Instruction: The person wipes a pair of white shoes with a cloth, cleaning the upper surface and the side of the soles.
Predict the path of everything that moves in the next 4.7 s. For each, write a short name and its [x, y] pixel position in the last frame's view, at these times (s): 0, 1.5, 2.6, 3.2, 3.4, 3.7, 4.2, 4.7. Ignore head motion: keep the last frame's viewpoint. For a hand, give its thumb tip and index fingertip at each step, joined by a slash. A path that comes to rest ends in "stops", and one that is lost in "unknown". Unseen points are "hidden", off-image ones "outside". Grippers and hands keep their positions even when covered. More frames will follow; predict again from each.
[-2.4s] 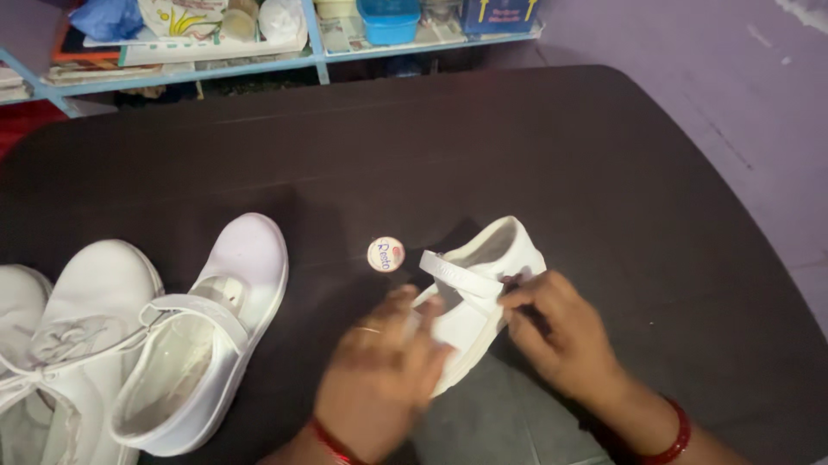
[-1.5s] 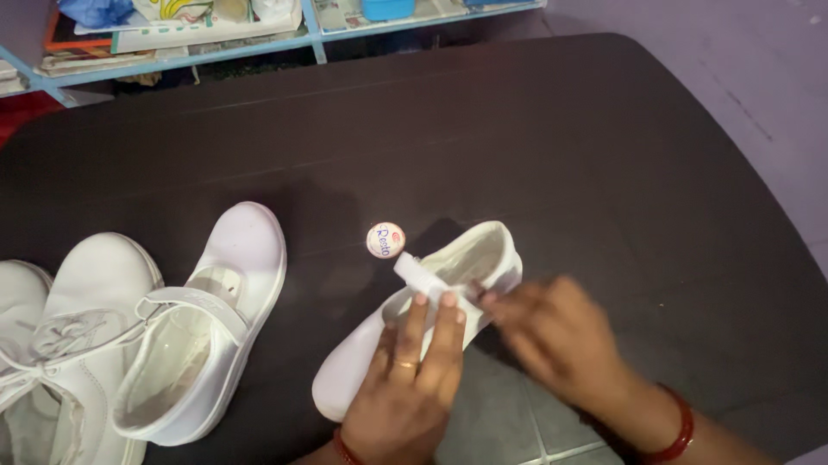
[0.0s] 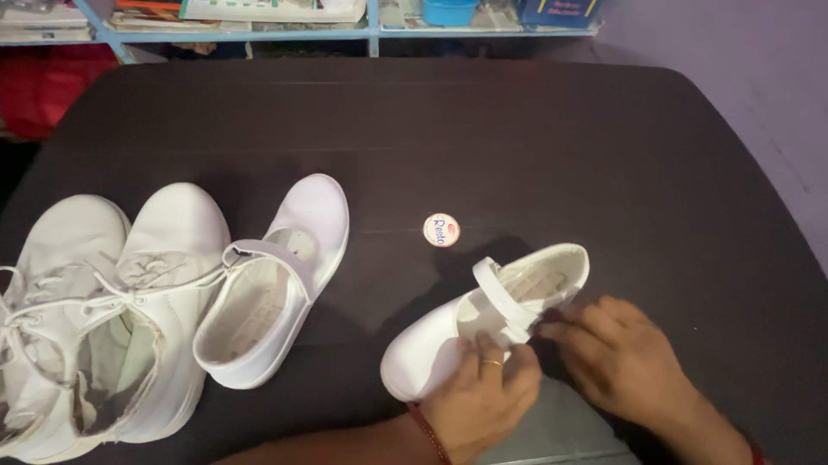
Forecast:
white strap shoe: [481, 323] [494, 312] [486, 315] [493, 324] [490, 321] [490, 317] [485, 302] [486, 301]
small dark cloth: [549, 318] [559, 294] [568, 283] [564, 300] [570, 308] [551, 301] [574, 283] [580, 279]
left hand: [522, 394]/[521, 357] [501, 373]/[523, 338] [508, 367]/[511, 350] [507, 370]/[530, 333] [507, 372]/[525, 335] [510, 370]/[526, 334] [492, 362]/[513, 319] [489, 354]/[511, 313]
right hand: [563, 346]/[539, 317] [574, 322]/[563, 297] [578, 313]/[575, 291] [582, 338]/[567, 316] [586, 326]/[577, 307] [570, 324]/[567, 305] [578, 305]/[575, 294] [588, 302]/[583, 293]

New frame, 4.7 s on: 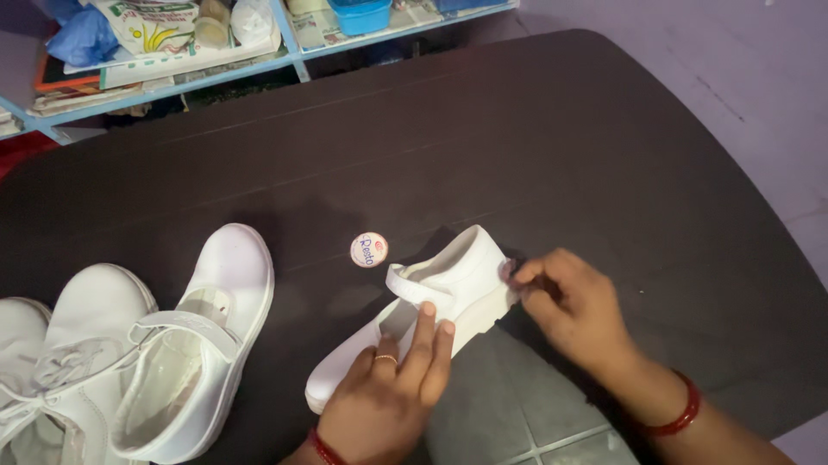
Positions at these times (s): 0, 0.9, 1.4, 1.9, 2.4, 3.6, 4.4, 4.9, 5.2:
white strap shoe: [414, 316] [401, 342] [403, 333] [385, 302] [391, 306] [390, 313] stops
small dark cloth: [510, 271] [480, 317] [495, 276] [492, 281] [451, 359] [460, 332] [483, 326] [473, 354] [491, 326]
left hand: [427, 370]/[439, 324] [449, 383]/[446, 360] [457, 386]/[469, 333] [414, 350]/[425, 302] [430, 374]/[439, 328] [449, 383]/[440, 324] [467, 400]/[471, 335] [462, 396]/[467, 334] [443, 385]/[482, 345]
right hand: [522, 293]/[515, 285] [499, 340]/[489, 325] [519, 297]/[500, 275] [503, 299]/[496, 288] [475, 369]/[458, 350] [491, 357]/[462, 332] [505, 348]/[494, 341] [508, 376]/[492, 378] [509, 341]/[502, 336]

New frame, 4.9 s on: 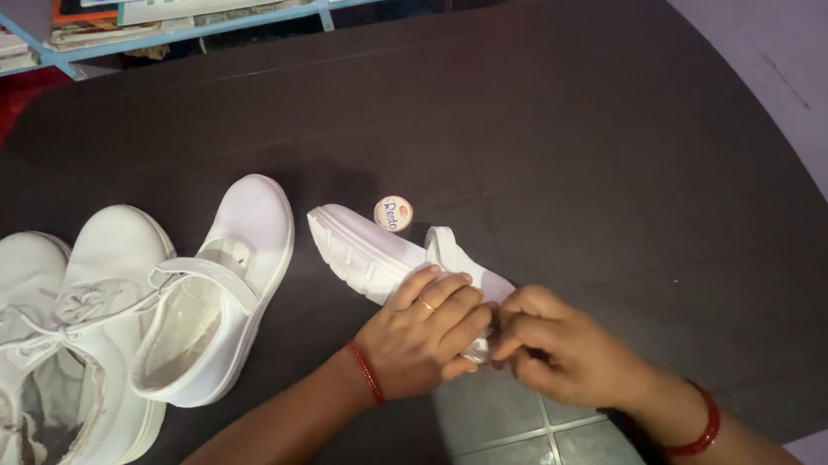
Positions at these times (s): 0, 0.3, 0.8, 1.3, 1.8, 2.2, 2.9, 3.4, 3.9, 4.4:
white strap shoe: [411, 278] [411, 280] [410, 281] [412, 282] [460, 270] [465, 270] [517, 288] [505, 294] stops
small dark cloth: [492, 329] [512, 304] [490, 294] [498, 332] [499, 313] [502, 307] [509, 315] [537, 268] [568, 223] [576, 212]
left hand: [476, 369]/[488, 308] [458, 357]/[504, 321] [456, 356]/[496, 323] [457, 310]/[397, 241] [457, 336]/[465, 315] [503, 385]/[454, 270] [482, 387]/[472, 301] [476, 376]/[467, 291] [490, 379]/[465, 292] [491, 390]/[458, 288]
right hand: [525, 354]/[510, 355] [529, 321]/[523, 315] [512, 306]/[506, 297] [516, 340]/[504, 335] [513, 319]/[492, 289] [515, 330]/[496, 304] [528, 331]/[513, 317] [553, 291]/[536, 269] [571, 249]/[562, 222] [581, 243]/[567, 208]

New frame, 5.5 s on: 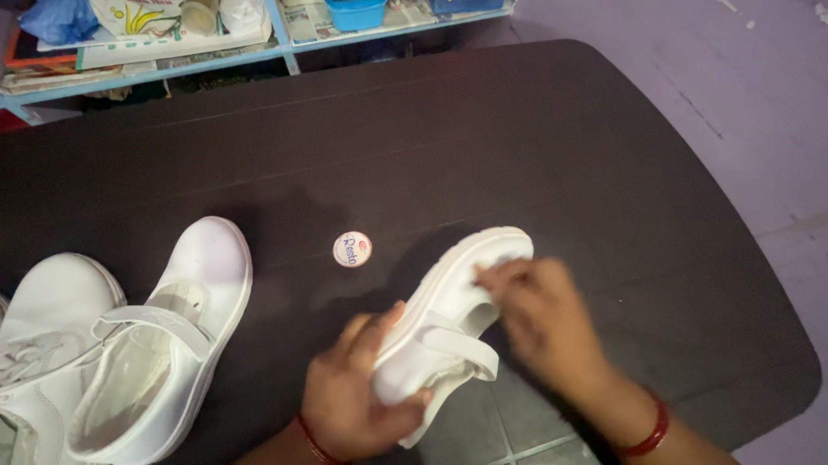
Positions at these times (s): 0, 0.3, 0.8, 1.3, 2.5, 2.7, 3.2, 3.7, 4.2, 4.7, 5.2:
white strap shoe: [446, 329] [444, 337] [440, 319] [445, 310] [432, 295] [434, 292] [457, 299] [417, 264] [421, 262] [422, 262] [412, 260]
small dark cloth: [484, 275] [457, 301] [492, 253] [499, 262] [486, 249] [430, 336] [448, 339] [451, 312] [455, 285] [450, 317] [444, 351]
left hand: [422, 391]/[395, 306] [407, 384]/[395, 311] [390, 351]/[390, 292] [436, 397]/[420, 330] [402, 353]/[376, 282] [406, 353]/[381, 281] [431, 412]/[416, 293] [432, 364]/[397, 313] [429, 375]/[383, 274] stops
right hand: [504, 300]/[484, 274] [494, 311]/[467, 289] [505, 272]/[488, 249] [497, 270]/[499, 263] [487, 275]/[481, 251] [448, 357]/[432, 346] [457, 357]/[449, 344] [453, 324]/[454, 317] [456, 307]/[451, 303] [452, 325]/[454, 320] [456, 358]/[452, 350]

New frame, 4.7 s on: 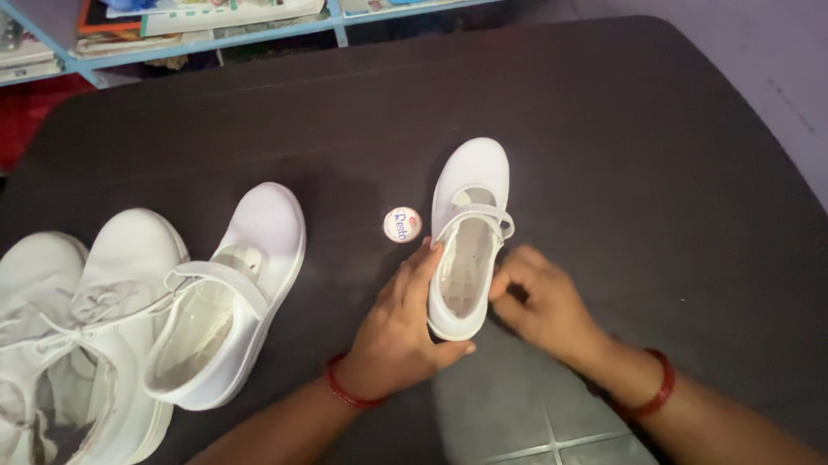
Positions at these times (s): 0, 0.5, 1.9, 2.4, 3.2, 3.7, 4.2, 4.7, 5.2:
white strap shoe: [468, 236] [459, 234] [413, 255] [416, 258] [418, 276] [429, 279] [441, 311] [449, 315] [452, 320]
small dark cloth: [493, 293] [486, 325] [509, 307] [500, 324] [518, 269] [514, 269] [511, 244] [512, 249] [539, 232]
left hand: [469, 346]/[432, 244] [470, 344]/[434, 249] [466, 342]/[451, 311] [435, 323]/[409, 235] [451, 316]/[428, 284] [427, 350]/[405, 254] [456, 366]/[421, 284] [456, 372]/[421, 286] [453, 373]/[422, 283]
right hand: [493, 302]/[496, 297] [497, 334]/[494, 326] [522, 306]/[510, 296] [518, 311]/[523, 300] [520, 266]/[529, 263] [524, 267]/[521, 258] [513, 296]/[507, 272] [522, 280]/[515, 259] [544, 254]/[535, 236]

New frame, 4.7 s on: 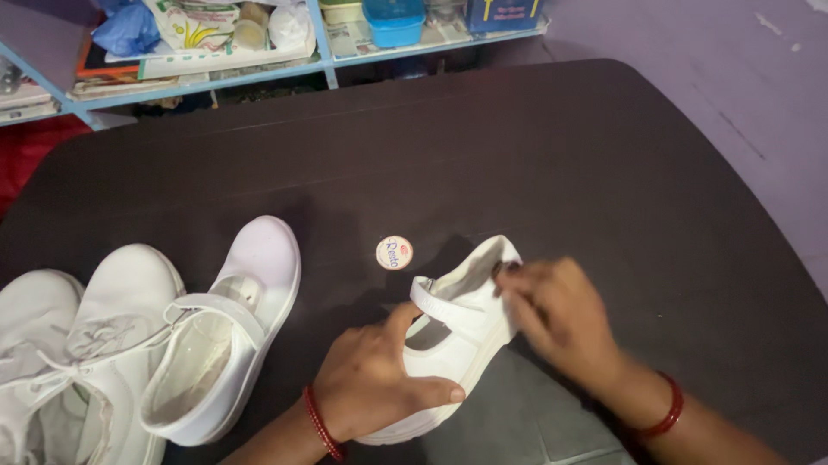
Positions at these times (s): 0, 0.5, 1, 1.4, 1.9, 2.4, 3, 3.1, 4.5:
white strap shoe: [446, 338] [449, 343] [448, 351] [466, 347] [479, 311] [482, 313] [483, 305] [484, 310] [467, 276]
small dark cloth: [505, 273] [529, 256] [521, 269] [517, 284] [512, 302] [521, 272] [485, 329] [493, 304] [483, 322]
left hand: [456, 394]/[417, 310] [452, 396]/[418, 307] [454, 399]/[428, 317] [454, 393]/[460, 351] [471, 411]/[431, 292] [472, 411]/[434, 297] [479, 410]/[429, 298] [479, 409]/[430, 297] [464, 362]/[407, 275]
right hand: [515, 302]/[508, 281] [534, 276]/[526, 259] [525, 294]/[514, 280] [524, 288]/[508, 267] [531, 316]/[520, 306] [541, 290]/[530, 285] [523, 341]/[498, 333] [519, 328]/[496, 317] [497, 346]/[484, 323]

